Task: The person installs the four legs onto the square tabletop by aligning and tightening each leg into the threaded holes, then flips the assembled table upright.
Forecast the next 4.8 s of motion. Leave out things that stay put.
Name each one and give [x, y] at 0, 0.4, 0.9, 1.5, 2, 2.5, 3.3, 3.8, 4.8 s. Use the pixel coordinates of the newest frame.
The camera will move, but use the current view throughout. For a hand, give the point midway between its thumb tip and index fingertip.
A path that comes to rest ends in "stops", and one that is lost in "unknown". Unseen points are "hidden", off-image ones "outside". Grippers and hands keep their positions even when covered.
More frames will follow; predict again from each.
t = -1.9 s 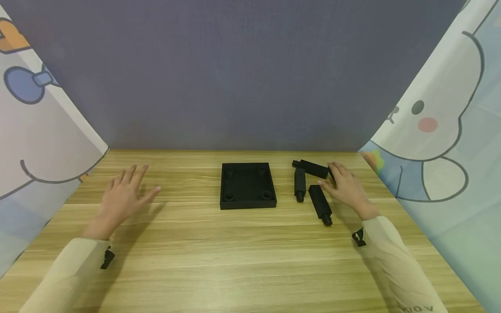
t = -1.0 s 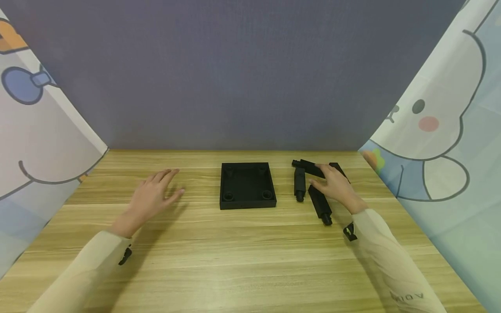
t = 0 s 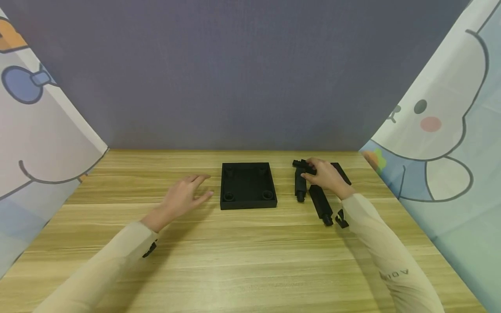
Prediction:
left hand: [208, 186] [218, 189] [224, 192] [226, 196] stops
right hand: [306, 169] [302, 169] [299, 171] [298, 173] [297, 173] [296, 173] [297, 171] [297, 170] [303, 160]

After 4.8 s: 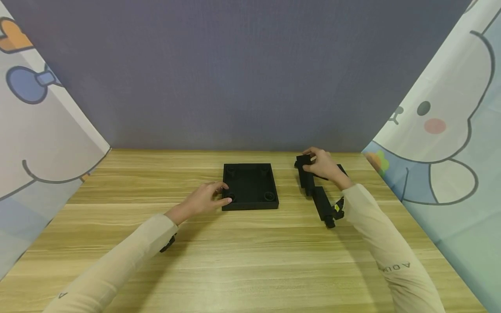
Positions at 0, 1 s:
black square table leg with threaded tip: [306, 176] [300, 163]

